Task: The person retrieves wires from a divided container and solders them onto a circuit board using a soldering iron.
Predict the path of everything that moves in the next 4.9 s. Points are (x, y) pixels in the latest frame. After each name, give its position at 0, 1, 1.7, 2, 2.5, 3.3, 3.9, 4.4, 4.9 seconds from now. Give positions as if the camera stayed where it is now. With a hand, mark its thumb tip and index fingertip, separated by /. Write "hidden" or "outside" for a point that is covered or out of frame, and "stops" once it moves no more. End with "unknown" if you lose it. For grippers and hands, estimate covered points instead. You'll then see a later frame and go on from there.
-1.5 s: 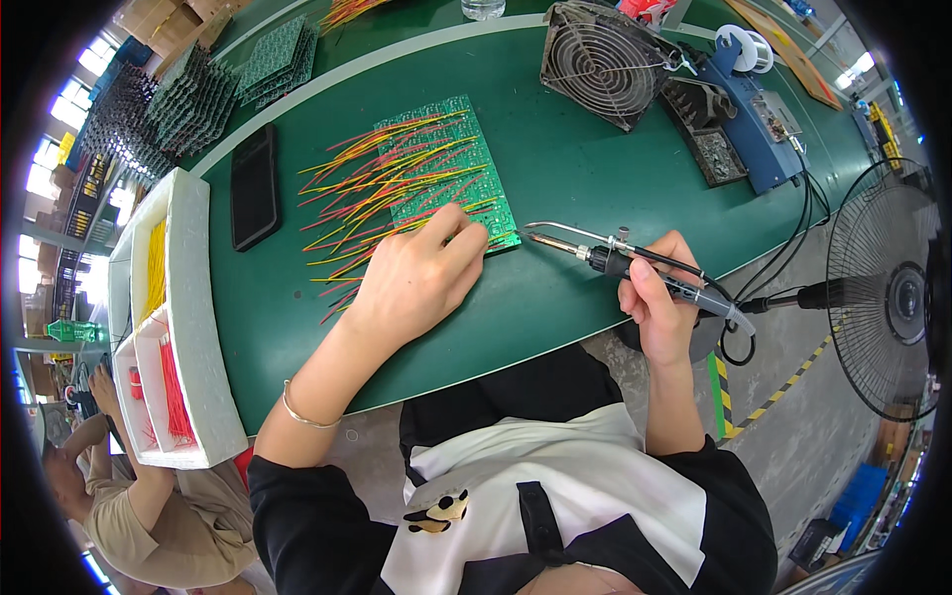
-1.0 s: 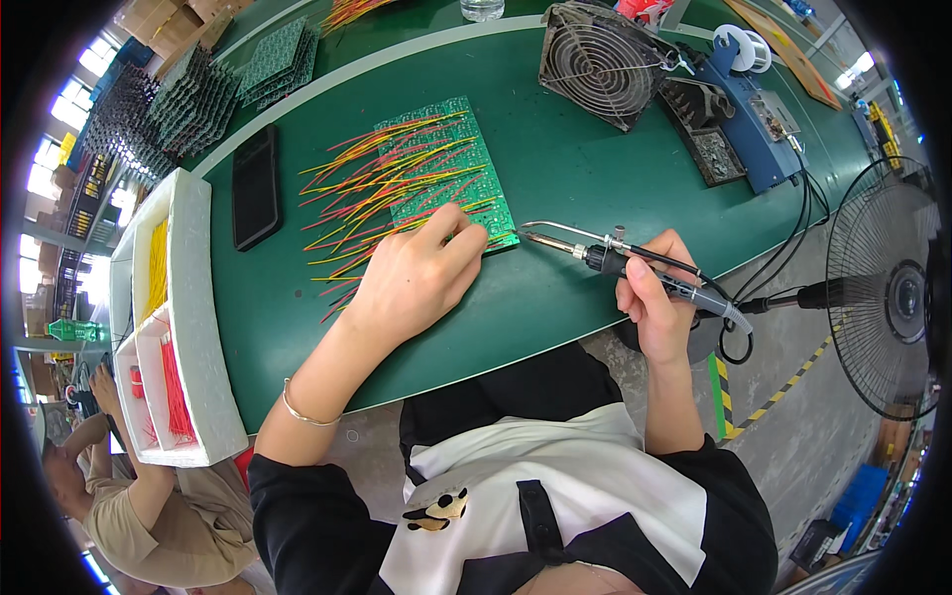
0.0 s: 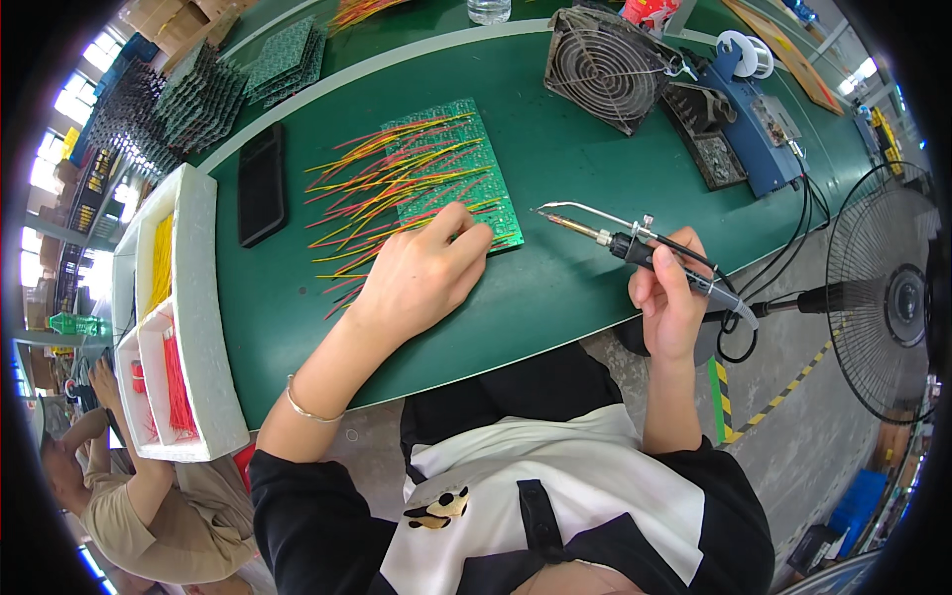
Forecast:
soldering iron: (646, 256) (709, 205) (731, 209) (687, 188) (677, 191) (672, 191) (670, 203) (608, 166) (609, 175)
green circuit board with wires: (449, 177) (449, 177) (449, 177) (449, 177) (449, 177) (449, 177) (480, 241) (486, 247) (486, 247)
small bunch of red wires: hidden hidden (169, 352) (157, 361) (149, 367) (200, 218) (419, 138) (432, 172) (429, 186)
left hand: (476, 252)/(473, 250) (421, 345)/(378, 279) (172, 355)/(171, 355) (159, 360)/(159, 361) (148, 360)/(150, 356) (233, 231)/(226, 232) (431, 154)/(431, 150) (436, 182)/(436, 174) (435, 186)/(435, 181)
right hand: (662, 247)/(661, 257) (718, 209)/(713, 215) (739, 213)/(731, 220) (699, 193)/(693, 197) (690, 196)/(684, 205) (676, 194)/(676, 200) (664, 202)/(674, 212) (606, 163)/(615, 170) (617, 169)/(623, 180)

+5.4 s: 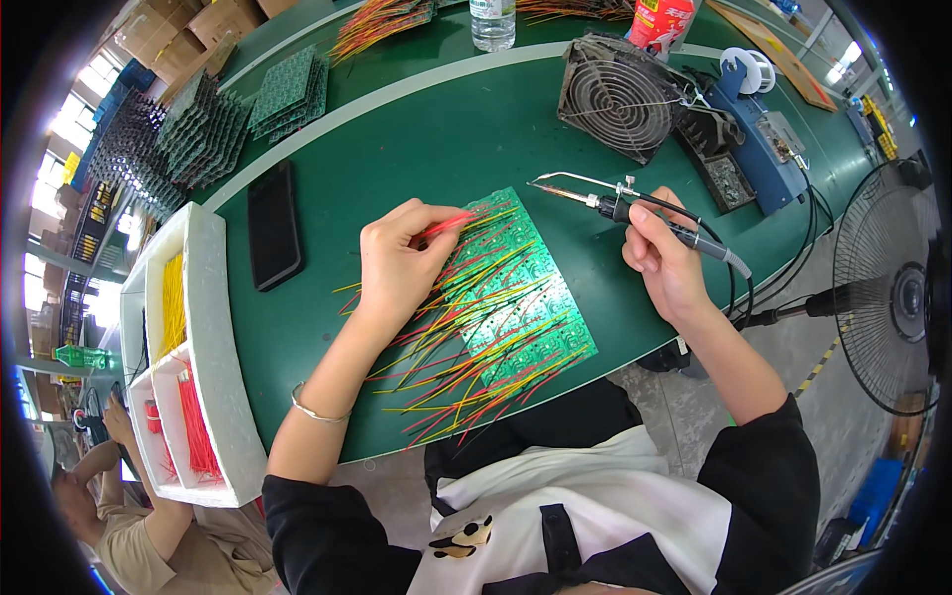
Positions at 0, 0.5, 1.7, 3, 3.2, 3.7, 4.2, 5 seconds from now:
soldering iron: (629, 213) (628, 214) (615, 226) (675, 250) (672, 252) (663, 252) (635, 265) hidden
small bunch of red wires: (448, 225) (445, 224) (448, 225) (445, 195) (427, 220) (461, 254) (470, 255) (474, 253)
left hand: (456, 222)/(459, 213) (456, 221)/(457, 213) (458, 223)/(459, 213) (434, 209)/(430, 194) (441, 224)/(436, 216) (477, 253)/(471, 250) (477, 253)/(474, 252) (481, 254)/(479, 250)
right hand: (639, 210)/(642, 218) (637, 211)/(641, 220) (617, 225)/(631, 227) (681, 247)/(686, 253) (676, 251)/(682, 256) (668, 254)/(675, 257) (637, 268)/(650, 269) unknown

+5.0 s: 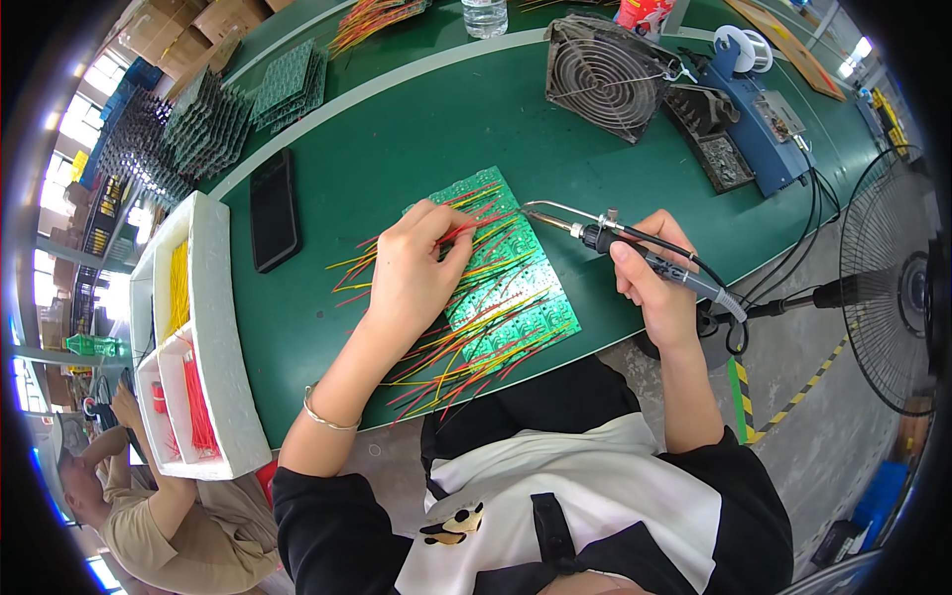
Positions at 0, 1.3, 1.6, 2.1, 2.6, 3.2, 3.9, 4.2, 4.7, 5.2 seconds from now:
soldering iron: hidden (681, 237) (691, 245) (676, 240) (670, 241) (656, 252) (633, 268) (629, 270) (628, 270) (635, 265)
small bunch of red wires: (460, 231) (413, 219) (350, 192) (467, 235) (468, 219) (483, 240) stops
left hand: (467, 232)/(464, 228) (422, 220)/(417, 214) (361, 205)/(366, 193) (478, 241)/(475, 231) (471, 224)/(468, 218) (484, 247)/(482, 237) (478, 247)/(481, 241) stops

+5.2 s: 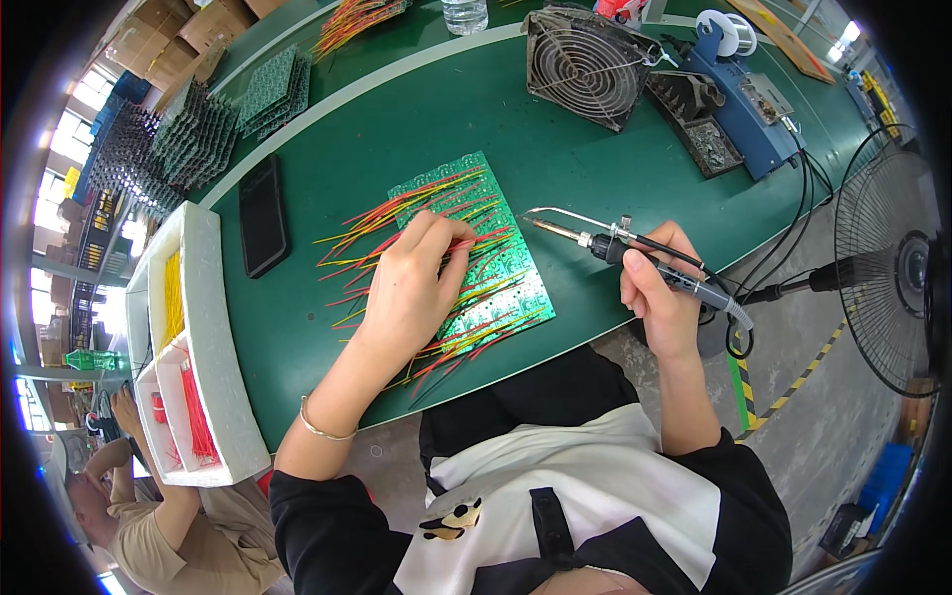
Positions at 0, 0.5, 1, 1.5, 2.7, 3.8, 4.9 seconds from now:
soldering iron: (622, 254) (671, 238) (669, 238) (666, 238) (636, 294) (679, 265) (673, 236)
green circuit board with wires: (472, 248) (472, 248) (472, 248) (472, 248) (472, 248) (472, 248) (446, 209)
small bunch of red wires: (464, 242) (456, 236) (402, 237) (494, 265) (494, 272) (491, 272) (472, 248)
left hand: (461, 250)/(464, 240) (458, 240)/(458, 234) (415, 225)/(413, 221) (485, 274)/(486, 270) (478, 280)/(485, 273) (481, 275)/(483, 268) (470, 263)/(463, 252)
right hand: (629, 253)/(640, 256) (678, 235)/(681, 245) (675, 235)/(679, 241) (671, 240)/(676, 243) (642, 288)/(655, 293) (692, 258)/(694, 271) (680, 230)/(683, 240)

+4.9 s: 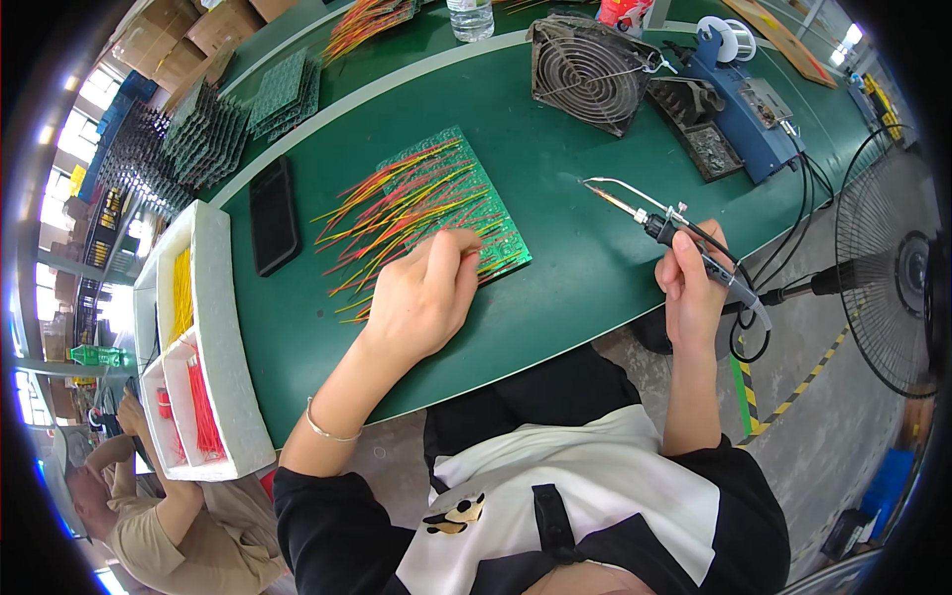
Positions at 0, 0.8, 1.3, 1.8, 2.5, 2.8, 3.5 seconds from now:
soldering iron: (674, 237) (640, 267) (635, 270) (628, 273) (618, 281) (632, 277) (668, 204)
left hand: (477, 261)/(470, 250) (477, 265)/(482, 259) (474, 266)/(482, 259) (475, 267)/(482, 260) (476, 269)/(482, 261) (475, 267)/(481, 259) (477, 283)/(476, 256)
right hand: (681, 231)/(683, 240) (643, 269)/(654, 271) (639, 272)/(652, 272) (634, 275)/(645, 276) (620, 280)/(635, 280) (638, 273)/(647, 277) (676, 197)/(682, 212)

